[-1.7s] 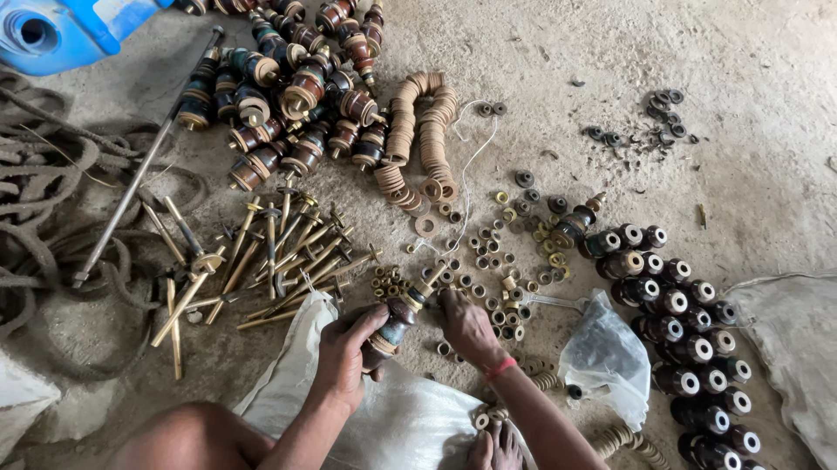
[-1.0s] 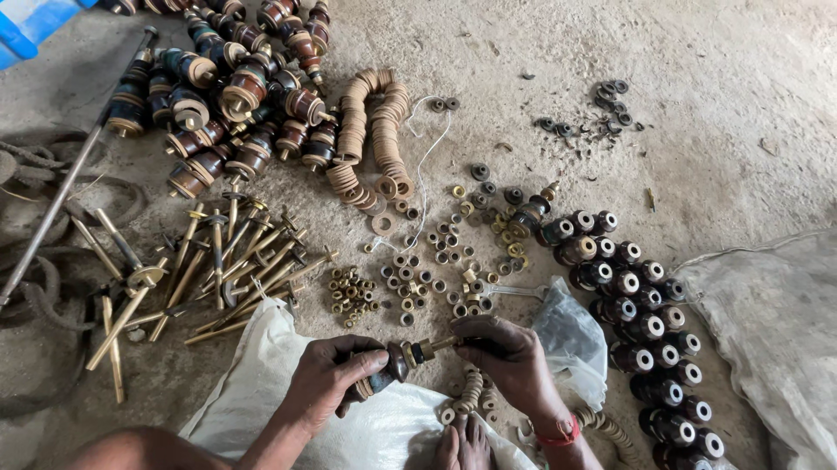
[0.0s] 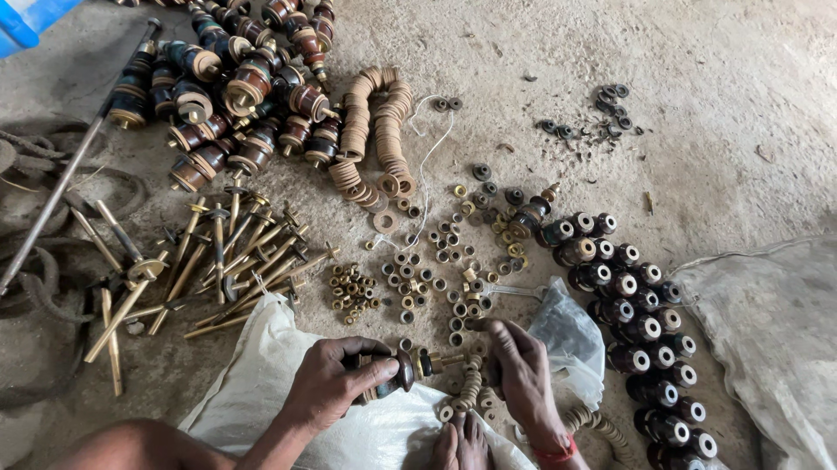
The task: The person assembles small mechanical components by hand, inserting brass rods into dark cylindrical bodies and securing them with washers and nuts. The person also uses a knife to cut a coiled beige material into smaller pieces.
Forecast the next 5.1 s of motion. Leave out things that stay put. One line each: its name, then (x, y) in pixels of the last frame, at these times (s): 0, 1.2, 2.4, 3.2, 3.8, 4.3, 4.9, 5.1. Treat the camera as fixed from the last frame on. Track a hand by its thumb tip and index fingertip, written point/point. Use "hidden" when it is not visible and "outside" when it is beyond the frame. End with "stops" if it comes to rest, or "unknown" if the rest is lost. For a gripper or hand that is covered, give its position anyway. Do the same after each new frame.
assembled bushing with brass rod: (395, 372) (392, 410) (410, 378) (417, 384) (387, 408) (362, 387) (205, 45) (205, 45)
left hand: (395, 368)/(395, 361) (405, 385)/(399, 379) (402, 378)/(400, 371) (413, 389)/(408, 380) (401, 388)/(396, 389) (384, 372)/(372, 353) (214, 242)/(195, 228) (212, 257)/(198, 245)
right hand: (498, 337)/(475, 327) (478, 350)/(469, 370) (473, 358)/(459, 360) (472, 361)/(470, 384) (465, 377)/(459, 365) (451, 356)/(440, 386) (467, 365)/(456, 371) (462, 375)/(453, 369)

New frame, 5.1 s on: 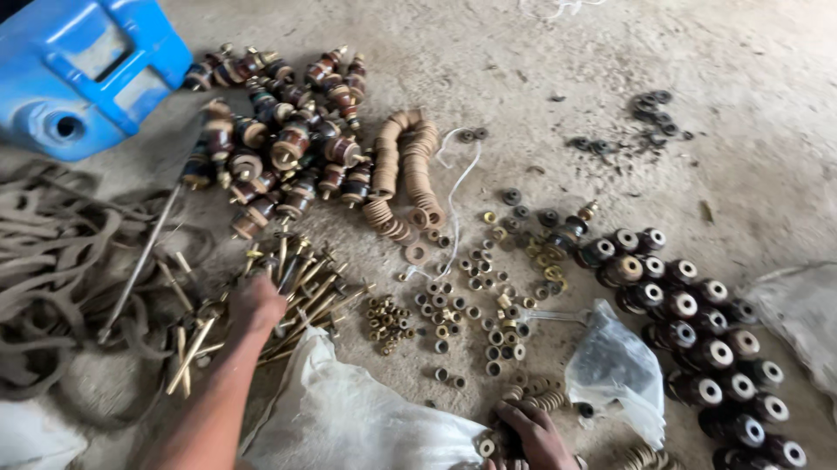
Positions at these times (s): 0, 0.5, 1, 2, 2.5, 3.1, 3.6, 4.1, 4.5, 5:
flanged brass rod: (252, 261) (446, 395) (430, 351) (427, 323) (409, 333) (462, 372) (448, 362) (373, 308) (370, 304) (369, 301)
dark cylindrical ceramic body: (670, 336) (670, 336) (670, 336) (670, 336) (720, 387) (661, 376) (503, 344) hidden hidden hidden
short dark ceramic collar: hidden hidden hidden hidden hidden (631, 363) (430, 379) (348, 353) (348, 347) (349, 346)
beige cork washer: (416, 253) (416, 253) (416, 253) hidden hidden (407, 399) (414, 396) hidden hidden hidden
left hand: (276, 289)/(265, 279) (432, 383)/(458, 371) (392, 352)/(400, 369) (417, 363)/(429, 374) (495, 425)/(519, 408) (428, 381)/(442, 379) (385, 339)/(428, 344) (333, 338)/(355, 326) (332, 333)/(353, 317) (334, 326)/(355, 315)
right hand: (506, 406)/(499, 400) (479, 443)/(474, 440) (485, 294)/(476, 285) (457, 386)/(450, 361) (699, 388)/(747, 394) (673, 379)/(670, 355) (488, 363)/(505, 314) (418, 239)/(419, 228) (425, 253)/(419, 241) (425, 257)/(439, 243)

